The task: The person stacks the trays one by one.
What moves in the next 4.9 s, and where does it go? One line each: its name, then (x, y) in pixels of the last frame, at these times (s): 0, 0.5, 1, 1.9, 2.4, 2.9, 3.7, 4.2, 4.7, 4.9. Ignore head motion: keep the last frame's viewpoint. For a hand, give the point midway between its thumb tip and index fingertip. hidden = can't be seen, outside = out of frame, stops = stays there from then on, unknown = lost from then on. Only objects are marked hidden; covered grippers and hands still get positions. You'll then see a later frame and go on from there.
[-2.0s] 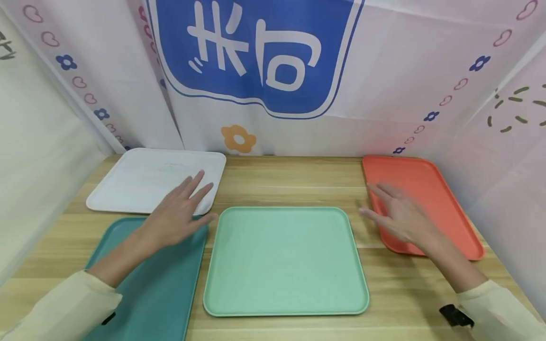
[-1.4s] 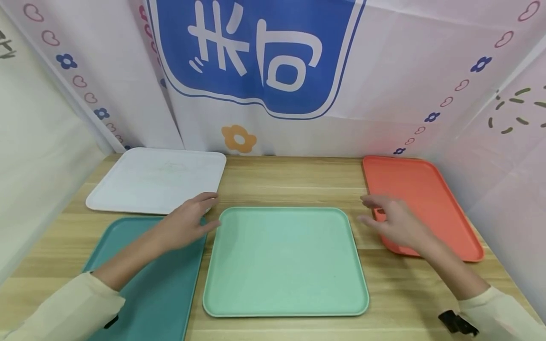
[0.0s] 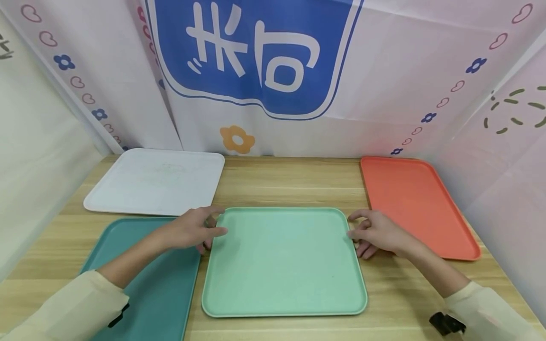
mint green tray: (284, 260) (283, 259) (285, 257) (288, 242) (289, 238) stops
left hand: (220, 221) (221, 220) (222, 217) (219, 208) (219, 207) (219, 205) (221, 203) (203, 198) (174, 205) (163, 207)
right hand: (339, 226) (337, 228) (339, 225) (339, 216) (338, 212) (337, 209) (337, 209) (323, 195) (285, 204) (274, 207)

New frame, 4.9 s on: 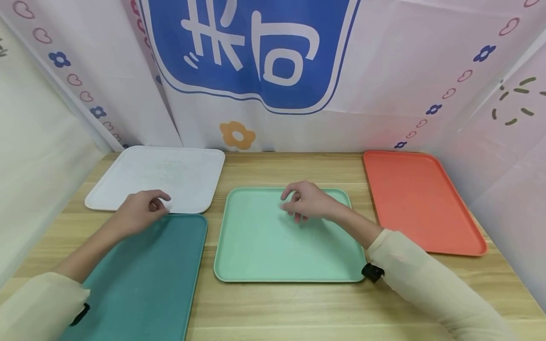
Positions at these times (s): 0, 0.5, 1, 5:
left hand: (163, 205) (136, 211) (119, 214) unknown
right hand: (274, 204) (248, 209) (231, 211) (198, 216)

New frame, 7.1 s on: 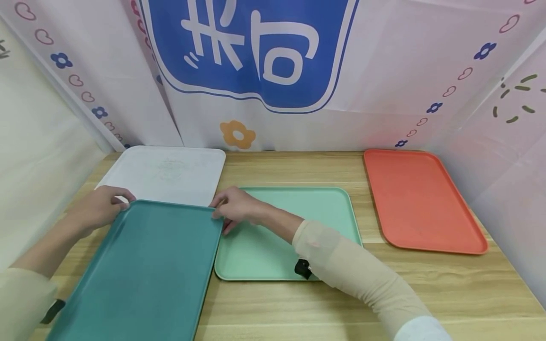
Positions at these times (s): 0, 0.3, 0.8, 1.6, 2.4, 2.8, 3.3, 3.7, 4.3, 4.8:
dark teal tray: (146, 269) (149, 268) (154, 267) (161, 267) (178, 262) (189, 258) (208, 244) (218, 241) (234, 231) (242, 225)
left hand: (121, 205) (126, 204) (129, 203) (134, 203) (150, 195) (156, 197) (161, 210) (173, 207) (182, 209) (183, 216)
right hand: (204, 215) (207, 214) (212, 209) (216, 206) (229, 199) (243, 195) (264, 186) (275, 184) (292, 180) (303, 178)

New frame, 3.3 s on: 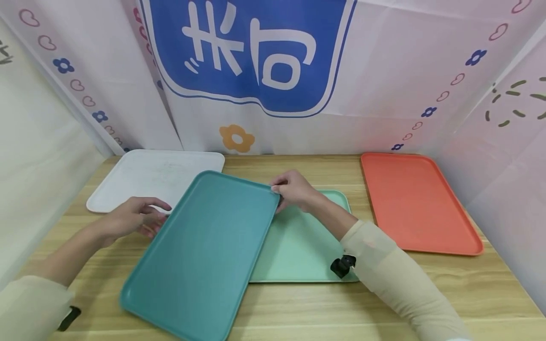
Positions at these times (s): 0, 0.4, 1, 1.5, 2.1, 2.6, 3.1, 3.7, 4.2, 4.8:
dark teal tray: (207, 246) (218, 243) (233, 233) (241, 227) (242, 227) (246, 227) (249, 230) (252, 235) (257, 238) (259, 240)
left hand: (161, 212) (173, 210) (181, 211) (182, 218) (184, 214) (188, 210) (192, 207) (196, 206) (203, 206) (207, 205)
right hand: (263, 189) (274, 186) (291, 183) (301, 180) (303, 185) (310, 190) (310, 195) stops

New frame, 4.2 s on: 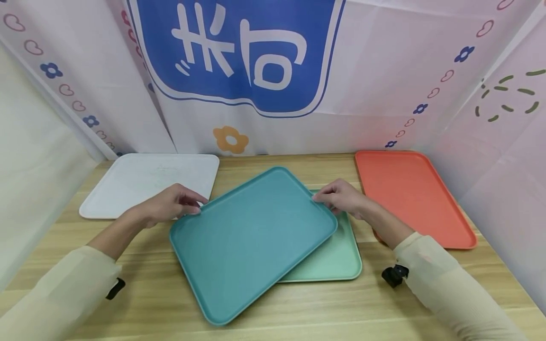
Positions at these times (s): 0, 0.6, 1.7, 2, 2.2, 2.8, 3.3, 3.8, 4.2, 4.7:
dark teal tray: (253, 239) (255, 241) (262, 243) (269, 234) (273, 231) (277, 225) stops
left hand: (197, 209) (201, 208) (206, 207) (201, 205) (199, 203) (202, 204) (203, 205) (205, 201) stops
right hand: (306, 200) (305, 198) (311, 200) (317, 199) (320, 196) (324, 195) (324, 199) (325, 201) stops

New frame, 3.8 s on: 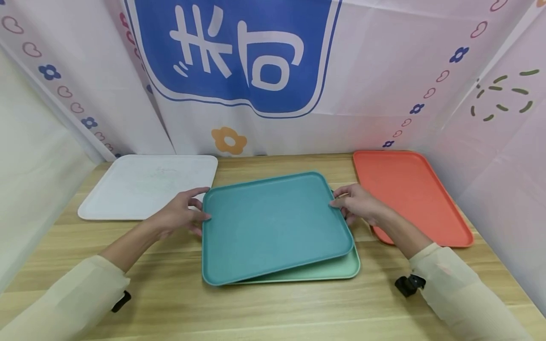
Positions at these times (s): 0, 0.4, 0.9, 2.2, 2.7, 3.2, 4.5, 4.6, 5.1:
left hand: (203, 202) (205, 200) (206, 200) (211, 201) (211, 201) (212, 199) (214, 204) stops
right hand: (323, 201) (324, 203) (325, 204) (335, 210) (335, 208) (335, 204) (336, 207) stops

